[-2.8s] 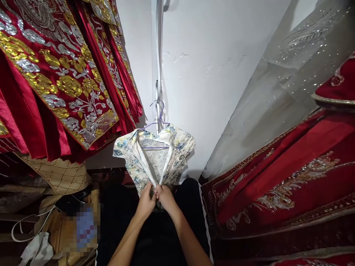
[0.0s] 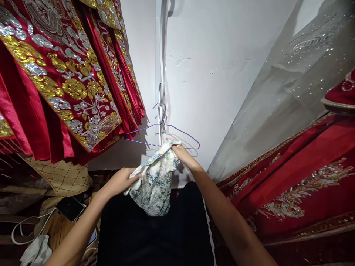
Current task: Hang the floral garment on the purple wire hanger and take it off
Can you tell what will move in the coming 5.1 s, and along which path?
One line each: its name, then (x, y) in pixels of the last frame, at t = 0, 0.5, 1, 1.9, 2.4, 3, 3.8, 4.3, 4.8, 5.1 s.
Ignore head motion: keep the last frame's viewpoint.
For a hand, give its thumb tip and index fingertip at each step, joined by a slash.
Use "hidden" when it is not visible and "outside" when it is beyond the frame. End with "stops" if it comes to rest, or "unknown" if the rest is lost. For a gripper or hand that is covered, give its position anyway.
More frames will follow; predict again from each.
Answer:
white and blue floral garment: (154, 181) (156, 176) (156, 177) (170, 169) (166, 168) (159, 200) (164, 166) (161, 162) (159, 164) (158, 164)
purple wire hanger: (163, 134) (163, 134) (163, 134) (167, 127) (163, 128) (151, 145) (160, 125) (160, 131) stops
left hand: (142, 176)/(139, 181) (138, 148)/(137, 152) (133, 151)/(130, 155) (138, 132)/(139, 130) (137, 135)/(138, 136) (155, 157)/(162, 160) (154, 167)/(157, 158) (161, 181)/(161, 180) (166, 184)/(167, 183) (167, 182)/(168, 180)
right hand: (172, 146)/(168, 142) (182, 158)/(180, 159) (181, 160)/(178, 159) (206, 147)/(198, 147) unknown

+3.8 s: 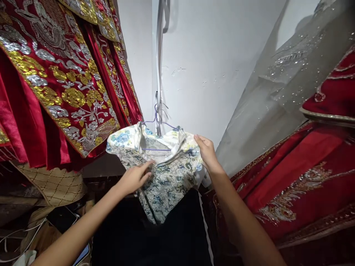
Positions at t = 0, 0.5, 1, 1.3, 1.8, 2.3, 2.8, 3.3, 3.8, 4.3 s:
white and blue floral garment: (161, 171) (158, 168) (156, 169) (155, 169) (160, 170) (155, 177) (157, 175) (156, 176) (157, 175) (168, 169)
purple wire hanger: (156, 132) (156, 139) stops
left hand: (150, 173)/(154, 163) (158, 187)/(158, 186) (163, 190)/(164, 189) (164, 188)/(165, 186) (156, 158)/(147, 156) (158, 148)/(150, 145) (156, 151)/(156, 136) (155, 151)/(151, 132) (158, 154)/(160, 137) (150, 154)/(149, 154)
right hand: (195, 136)/(191, 140) (170, 184)/(170, 183) (161, 192)/(162, 194) (162, 192)/(162, 194) (159, 190)/(163, 195) (165, 151)/(164, 143) (159, 149)/(160, 154) (156, 150)/(160, 155) (158, 146)/(160, 152) (203, 140)/(204, 151)

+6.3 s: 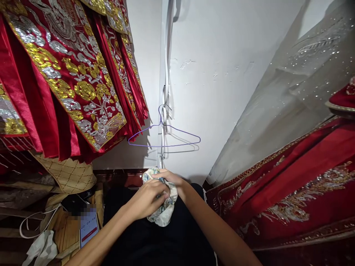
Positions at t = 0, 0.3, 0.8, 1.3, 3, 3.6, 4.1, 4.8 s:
white and blue floral garment: (163, 198) (159, 189) (165, 195) (155, 180) (169, 170) (176, 167) (166, 170) (142, 204)
purple wire hanger: (164, 134) (164, 134) (164, 134) (164, 134) (168, 134) (164, 129) (163, 130) (127, 175)
left hand: (167, 195)/(170, 198) (150, 167)/(156, 162) (149, 192)/(141, 194) (133, 175)/(130, 178) (140, 140)/(144, 138) (140, 136)/(141, 139) (130, 146)/(133, 148) (151, 149)/(149, 155)
right hand: (152, 172)/(156, 179) (157, 166)/(153, 174) (170, 167)/(177, 175) (169, 150)/(167, 147) (203, 148)/(200, 138) (205, 140)/(196, 147) unknown

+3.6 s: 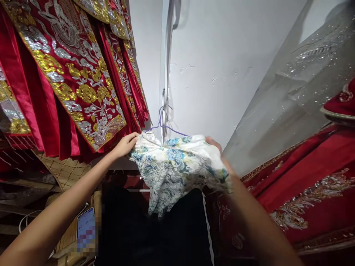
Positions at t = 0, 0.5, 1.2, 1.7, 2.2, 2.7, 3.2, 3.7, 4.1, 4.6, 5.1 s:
white and blue floral garment: (173, 168) (164, 171) (136, 203) (122, 205) (157, 161) (153, 167) (156, 170) (159, 159) (158, 158) (162, 162) (158, 163)
purple wire hanger: (163, 131) (162, 132) (124, 175) (134, 172) (159, 126) (164, 128) (164, 135) stops
left hand: (138, 137)/(140, 140) (129, 147)/(132, 149) (148, 150)/(146, 155) (163, 155)/(162, 153) unknown

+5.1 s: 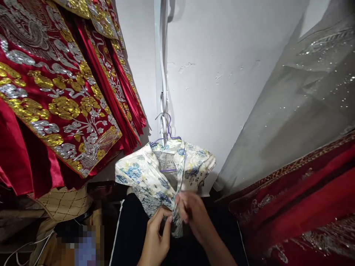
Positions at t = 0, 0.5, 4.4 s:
white and blue floral garment: (162, 181) (167, 169) (151, 191)
left hand: (171, 219)/(175, 223) (168, 192)/(166, 187) (125, 185)/(129, 178)
right hand: (180, 190)/(175, 203) (177, 169)/(175, 180) (183, 171)/(174, 163)

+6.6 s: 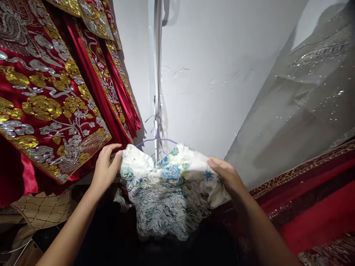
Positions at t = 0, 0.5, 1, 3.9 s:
white and blue floral garment: (169, 191) (153, 210) (101, 240) (153, 173)
purple wire hanger: (157, 142) (139, 167) (114, 200) (155, 150)
left hand: (120, 154)/(122, 148) (154, 179)/(156, 174) (87, 207)/(99, 194) (171, 192)/(162, 189)
right hand: (208, 161)/(203, 164) outside/(169, 247) (184, 173)/(180, 158) (164, 202)/(161, 207)

